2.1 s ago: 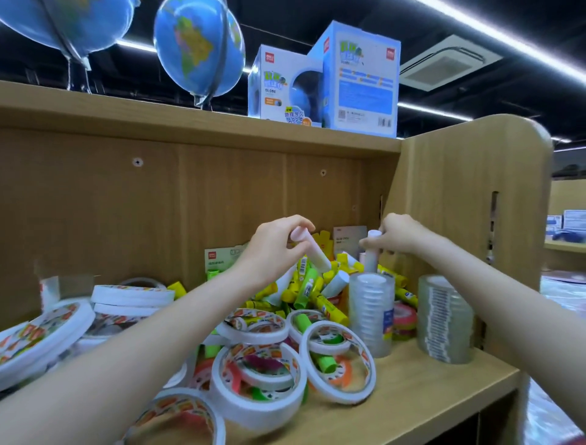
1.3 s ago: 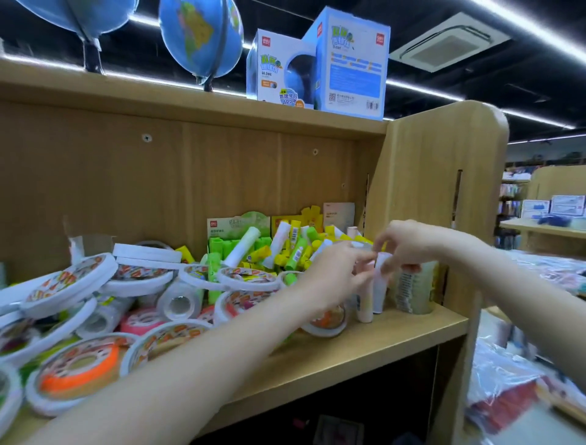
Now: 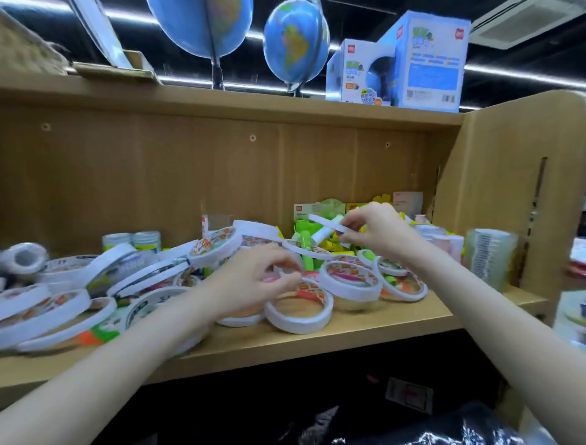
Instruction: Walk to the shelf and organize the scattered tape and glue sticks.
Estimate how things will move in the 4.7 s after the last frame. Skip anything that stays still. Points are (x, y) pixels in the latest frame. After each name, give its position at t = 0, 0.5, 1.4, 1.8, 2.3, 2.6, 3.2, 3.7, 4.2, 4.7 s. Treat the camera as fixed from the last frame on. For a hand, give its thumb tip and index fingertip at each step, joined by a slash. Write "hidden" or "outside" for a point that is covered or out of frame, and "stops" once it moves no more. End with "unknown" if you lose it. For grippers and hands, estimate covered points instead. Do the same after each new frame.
bunch of white tape rolls: (330, 225) (304, 234) (347, 267) (276, 209) (252, 207) (215, 163) (79, 200) (44, 199) (44, 242) (26, 243)
long tube of clear tape rolls: (24, 259) (24, 259) (24, 259) (24, 259) (24, 259) (24, 259) (20, 259) outside outside outside
left hand: (306, 278)/(306, 271) (285, 319)/(288, 310) (296, 320)/(292, 300) (209, 264)/(215, 262) (199, 254)/(210, 241) (133, 237)/(148, 224) (20, 256)/(36, 249) outside outside (13, 142)/(12, 125)
right hand: (338, 235)/(339, 232) (317, 245)/(322, 252) (357, 287)/(376, 285) (281, 231)/(297, 227) (261, 234)/(267, 221) (229, 190)/(229, 179) (108, 217)/(108, 206) (70, 219)/(74, 209) (58, 272)/(71, 237) (40, 181)/(38, 129)

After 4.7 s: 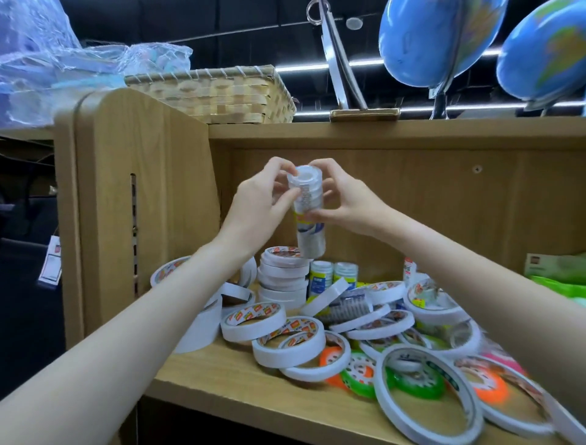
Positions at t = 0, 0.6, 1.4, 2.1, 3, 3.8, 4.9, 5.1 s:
long tube of clear tape rolls: (309, 212) (396, 256) (404, 287) stops
stack of wide white tape rolls: (188, 307) (188, 307) (189, 304) (189, 303) (180, 309) (231, 292) (215, 291) (215, 291)
pair of white tape rolls: (245, 272) (245, 272) (245, 272) (225, 267) (279, 248) stops
white tape roll with orange core: (254, 321) (254, 321) (254, 321) (254, 321) (254, 321) (254, 321) (232, 233) (243, 230)
white tape roll with orange core: (288, 341) (288, 341) (288, 341) (288, 341) (288, 341) (288, 341) (332, 242) (337, 244)
left hand: (298, 185)/(298, 170) (272, 250)/(279, 230) (218, 292)/(210, 271) (207, 307)/(200, 289) (195, 323)/(190, 299) (250, 281)/(245, 254) (239, 243)/(244, 220) (249, 234)/(254, 220)
right hand: (301, 216)/(304, 171) (388, 231)/(412, 208) (264, 256)/(265, 231) (232, 279)/(223, 253) (229, 283)/(219, 278) (317, 349)/(288, 318) (346, 257)/(336, 243) (347, 255)/(338, 243)

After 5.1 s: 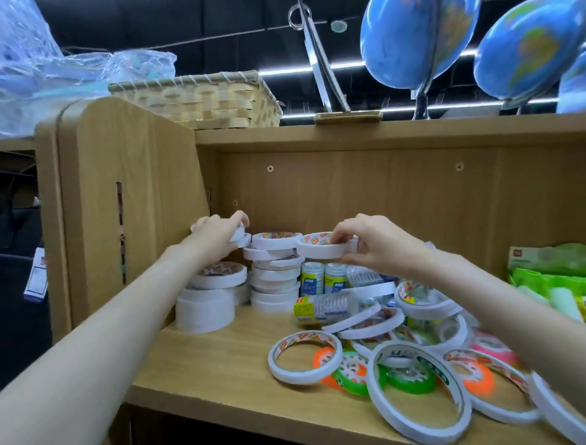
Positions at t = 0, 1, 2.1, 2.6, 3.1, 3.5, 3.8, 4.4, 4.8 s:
white tape roll with orange core: (326, 245) (271, 237) stops
bunch of thin white tape rolls: (370, 323) (370, 323) (381, 234) (463, 339) (409, 259) (354, 297) (373, 305) (223, 292) (160, 325)
thin white tape roll: (305, 357) (305, 357) hidden (343, 314) (319, 313) (277, 322) (245, 329) (179, 344) (170, 343)
white tape roll with green core: (418, 392) (418, 392) (418, 392) (367, 354) (333, 331) (280, 301) (267, 346) (181, 353) (171, 356)
left hand: (239, 239)/(244, 224) (250, 290)/(255, 277) (402, 358)/(356, 327) (356, 319)/(350, 314) (348, 293)/(327, 284) (297, 299)/(295, 289) (295, 365)/(298, 346) (168, 381)/(165, 362) (139, 374)/(110, 339)
right hand: (336, 256)/(327, 244) (311, 237)/(304, 234) (398, 212)/(390, 211) (459, 316)/(429, 304) (412, 239)/(418, 238) (355, 305)/(368, 283) (395, 346)/(395, 319) (247, 330)/(259, 306) (173, 342)/(182, 311)

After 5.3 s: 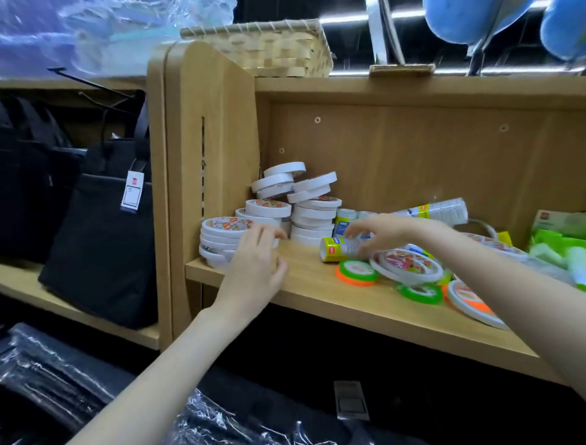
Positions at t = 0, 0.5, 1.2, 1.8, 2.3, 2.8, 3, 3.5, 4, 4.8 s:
short tube of clear tape rolls: (344, 248) (361, 221) (353, 232) stops
green and orange tape roll pair: (357, 273) (357, 273) (335, 262) (332, 261) (346, 260) stops
green glue stick: hidden hidden hidden hidden (428, 195) (513, 233) (516, 250) outside outside outside
left hand: (278, 255)/(283, 239) (324, 263)/(321, 244) (346, 273)/(338, 238) (354, 268)/(337, 221) (369, 265)/(346, 220) (425, 274)/(420, 258) (438, 288)/(422, 273) (503, 260)/(505, 259) (538, 271)/(539, 274) outside
right hand: (357, 249)/(346, 234) (353, 208)/(357, 189) (363, 230)/(349, 223) (357, 248)/(355, 239) (421, 186)/(414, 174) (501, 245)/(477, 238) (494, 249)/(475, 239) outside outside outside

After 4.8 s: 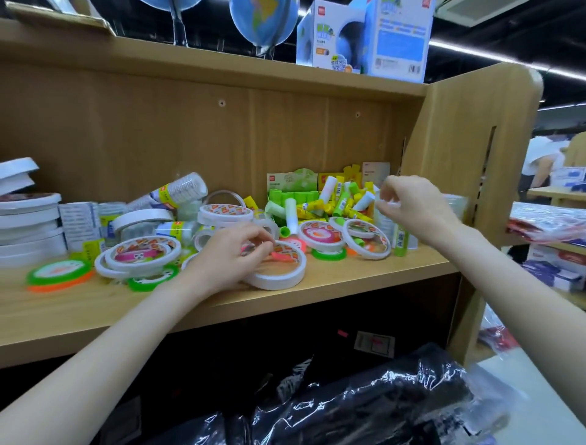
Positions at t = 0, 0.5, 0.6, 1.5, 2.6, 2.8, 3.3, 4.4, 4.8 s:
large white tape roll: (274, 264) (274, 262) (272, 257) (89, 217) outside outside stops
handful of white tape rolls: (321, 235) (318, 232) (316, 231) (220, 190) outside outside outside stops
nested narrow white tape rolls: (138, 255) (138, 255) (138, 255) (138, 255) (138, 255) (138, 255) (138, 255) (222, 260) (229, 177)
left hand: (277, 243)/(276, 248) (280, 283)/(280, 275) (274, 271)/(275, 266) (96, 231)/(102, 230) outside outside outside (146, 252)/(158, 242) (156, 219)/(165, 206)
right hand: (375, 199)/(384, 196) (315, 234)/(313, 218) (311, 246)/(312, 233) (223, 207)/(221, 186) outside outside outside (231, 285)/(232, 279) (244, 182)/(241, 184)

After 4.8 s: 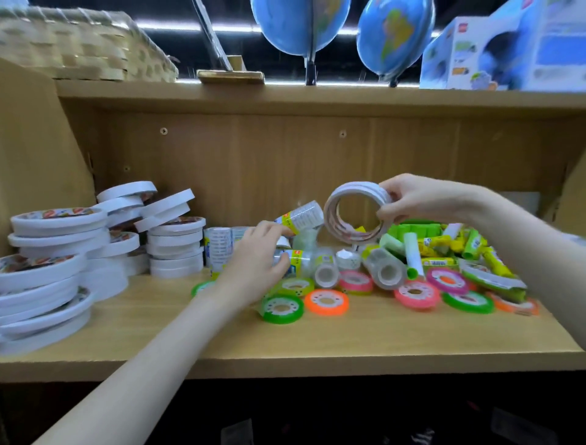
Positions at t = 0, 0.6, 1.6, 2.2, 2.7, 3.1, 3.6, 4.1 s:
long tube of clear tape rolls: (293, 221) (293, 221) (293, 221) (293, 221) (285, 223) (350, 195) (306, 187) (249, 220)
nested narrow white tape rolls: (357, 212) (352, 225) (159, 289) (168, 280) (140, 286) stops
small white tape roll: (269, 244) (269, 244) (269, 244) (269, 244) (269, 244) (277, 243) (233, 225) (192, 278)
left hand: (288, 252)/(292, 238) (297, 250)/(305, 226) (156, 298)/(162, 274) (171, 289)/(166, 260) (226, 260)/(230, 240) (261, 249)/(271, 231) (221, 233)/(233, 212) (187, 297)/(204, 268)
right hand: (374, 218)/(372, 220) (357, 206)/(355, 204) (191, 257)/(183, 247) (225, 256)/(216, 217) (304, 228)/(295, 204) (348, 168)/(351, 149) (310, 159)/(318, 138) (250, 200)/(253, 185)

